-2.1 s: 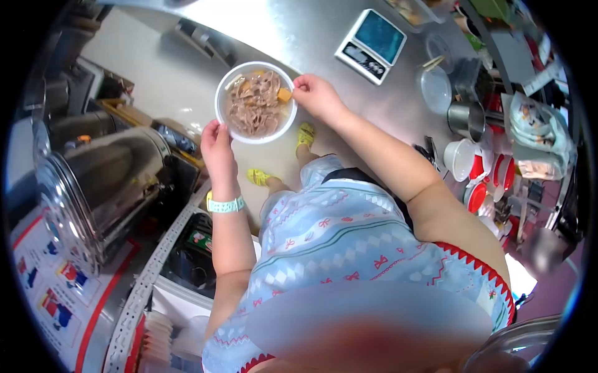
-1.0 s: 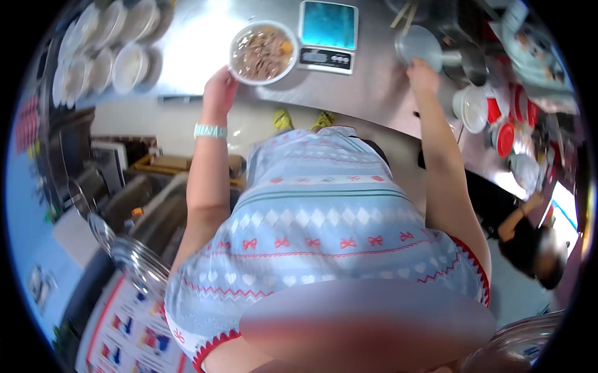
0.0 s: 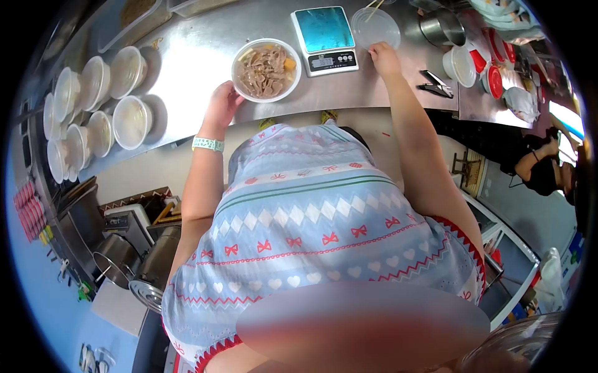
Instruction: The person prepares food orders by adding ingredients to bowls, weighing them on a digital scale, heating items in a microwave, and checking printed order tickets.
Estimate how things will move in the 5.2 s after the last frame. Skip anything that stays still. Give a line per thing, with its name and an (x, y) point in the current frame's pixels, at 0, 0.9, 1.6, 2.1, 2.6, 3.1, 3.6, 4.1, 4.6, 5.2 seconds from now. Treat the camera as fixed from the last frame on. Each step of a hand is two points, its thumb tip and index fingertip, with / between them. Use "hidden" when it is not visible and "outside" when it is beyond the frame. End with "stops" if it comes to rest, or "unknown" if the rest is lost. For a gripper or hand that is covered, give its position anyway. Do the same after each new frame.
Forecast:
white plastic bowl of meat soup: (266, 71) (247, 74) (247, 74) (247, 74) (257, 73) (257, 73) (261, 75) (266, 72) (279, 75) (286, 70)
clear round plastic lid: (376, 31) (257, 69) (256, 70) (259, 69) (263, 72) (262, 71) (263, 74) (264, 72) (278, 75) (286, 70)
left hand: (230, 84)/(238, 84) (223, 84)/(221, 73) (254, 92)/(227, 59) (261, 101)/(227, 57) (241, 47)/(246, 49) (231, 63)/(237, 62) (241, 96)/(239, 91) (232, 73)/(235, 71) (241, 78)/(247, 79) (244, 96)/(238, 94)
right hand: (371, 51)/(371, 48) (283, 55)/(290, 52) (272, 55)/(266, 40) (258, 47)/(252, 34) (270, 42)/(268, 44) (291, 70)/(292, 67) (276, 100)/(278, 94) (292, 73)/(291, 72) (307, 73)/(304, 75) unknown

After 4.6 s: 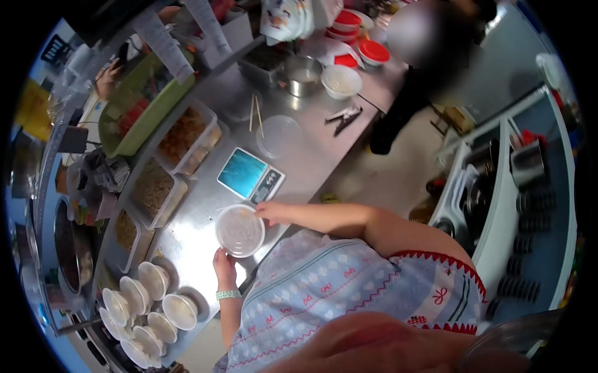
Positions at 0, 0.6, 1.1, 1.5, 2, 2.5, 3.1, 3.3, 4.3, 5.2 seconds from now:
left hand: (222, 248)/(227, 245) (234, 257)/(231, 257) (201, 233)/(188, 228) (139, 191)/(92, 156) (262, 149)/(234, 128) (283, 151)/(278, 149) (284, 155)/(282, 149) (259, 172)/(256, 170) (254, 272)/(247, 273) (311, 166)/(305, 166)
right hand: (253, 215)/(254, 217) (443, 31)/(428, 28) (244, 127)/(235, 136) (260, 134)/(258, 138) (279, 102)/(252, 110) (283, 124)/(254, 134) (293, 121)/(262, 129) (294, 113)/(267, 119) (305, 129)/(293, 118) (302, 116)/(274, 133)

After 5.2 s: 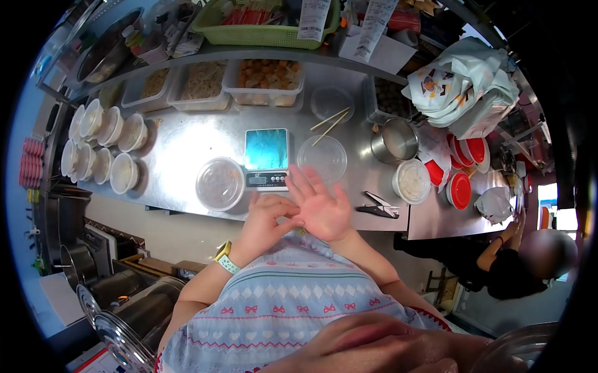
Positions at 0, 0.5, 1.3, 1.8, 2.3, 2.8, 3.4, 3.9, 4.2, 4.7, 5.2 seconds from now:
left hand: (299, 222)/(296, 215) (303, 219)/(301, 214) (293, 216)/(287, 212) (300, 227)/(294, 223) (288, 211)/(284, 213) (296, 222)/(292, 216) (292, 214)/(285, 218) (230, 200)/(226, 198) (223, 203)/(220, 197) (227, 207)/(227, 201) (227, 208)/(224, 208)
right hand: (339, 184)/(305, 169) (333, 186)/(322, 189) (332, 200)/(309, 173) (334, 211)/(308, 183) (338, 210)/(314, 179) (331, 216)/(308, 183) (333, 210)/(311, 182) (325, 193)/(322, 183) (321, 188)/(320, 180) (319, 197)/(321, 180) (325, 184)/(321, 179)

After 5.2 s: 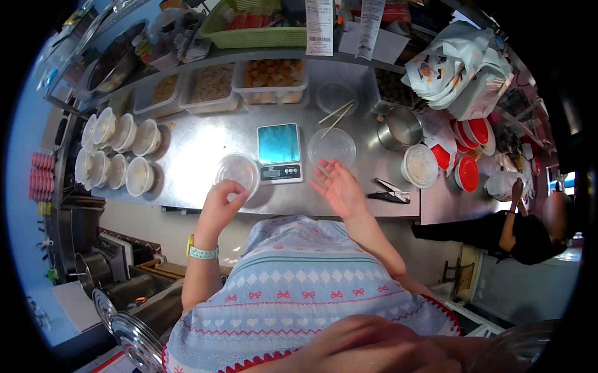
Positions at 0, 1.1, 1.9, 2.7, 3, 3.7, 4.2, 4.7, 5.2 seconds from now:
white plastic bowl of meat soup: (237, 177) (237, 177) (236, 186) (235, 183) (235, 182) (232, 181) (309, 193) (360, 200) (371, 201)
clear round plastic lid: (237, 177) (237, 177) (236, 186) (235, 183) (235, 182) (232, 181) (309, 193) (360, 200) (371, 201)
left hand: (245, 194)/(242, 194) (210, 194)/(202, 190) (214, 189)/(221, 187) (215, 194)/(219, 192) (217, 193)/(221, 193) (212, 189)/(220, 183) (280, 197)/(286, 180) (340, 200)/(342, 187) (332, 194)/(332, 193)
right hand: (335, 166)/(331, 162) (319, 67)/(320, 49) (250, 176)/(251, 175) (254, 184)/(253, 182) (254, 182)/(252, 179) (254, 187)/(251, 182) (330, 207)/(327, 203) (373, 217)/(371, 214) (386, 220)/(381, 217)

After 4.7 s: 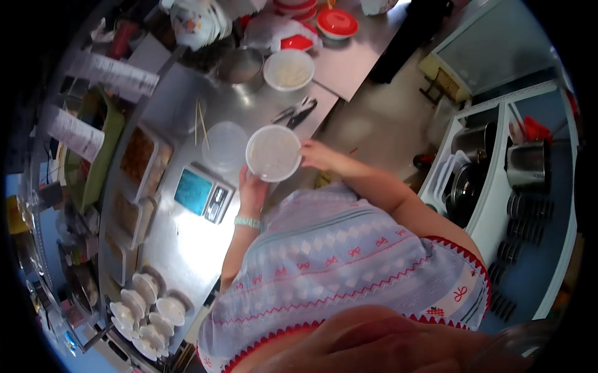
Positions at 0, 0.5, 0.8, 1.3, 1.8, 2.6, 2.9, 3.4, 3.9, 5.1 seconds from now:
white plastic bowl of meat soup: (274, 153) (285, 138) stops
clear round plastic lid: (274, 153) (285, 138) stops
small clear cup of dark sauce: hidden hidden hidden hidden hidden hidden (516, 185) (360, 177) (283, 142) (279, 138)
left hand: (258, 174)/(250, 163) (249, 177)/(251, 175) (262, 158)/(274, 171) (367, 174)/(370, 172) (407, 157)/(408, 147) (421, 134)/(417, 127) (408, 146)/(407, 141) (358, 196)/(347, 180) (275, 152)/(273, 150) (366, 186)/(368, 177)
right hand: (296, 151)/(294, 150) (309, 140)/(305, 141) (377, 128)/(371, 133) (436, 231)/(431, 228) (494, 244)/(494, 243) (519, 210)/(516, 207) (516, 193)/(514, 192) (378, 170)/(379, 170) (307, 166)/(305, 153) (467, 242)/(469, 239)

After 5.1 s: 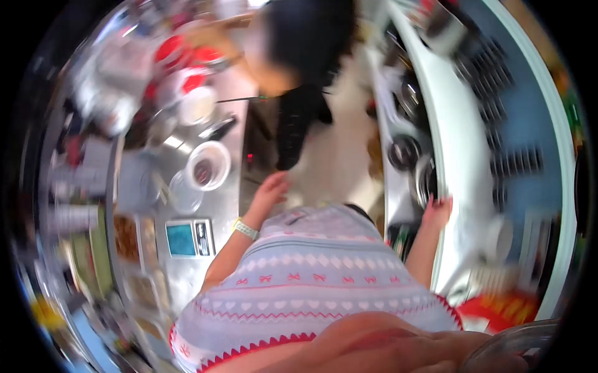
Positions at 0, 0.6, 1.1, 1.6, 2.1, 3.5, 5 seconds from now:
right hand: (447, 199)/(450, 195) (318, 138)/(312, 138) (259, 116)/(255, 116) (262, 65)/(258, 70) (212, 69)/(209, 76) (211, 144)/(212, 148) (449, 197)/(463, 199)

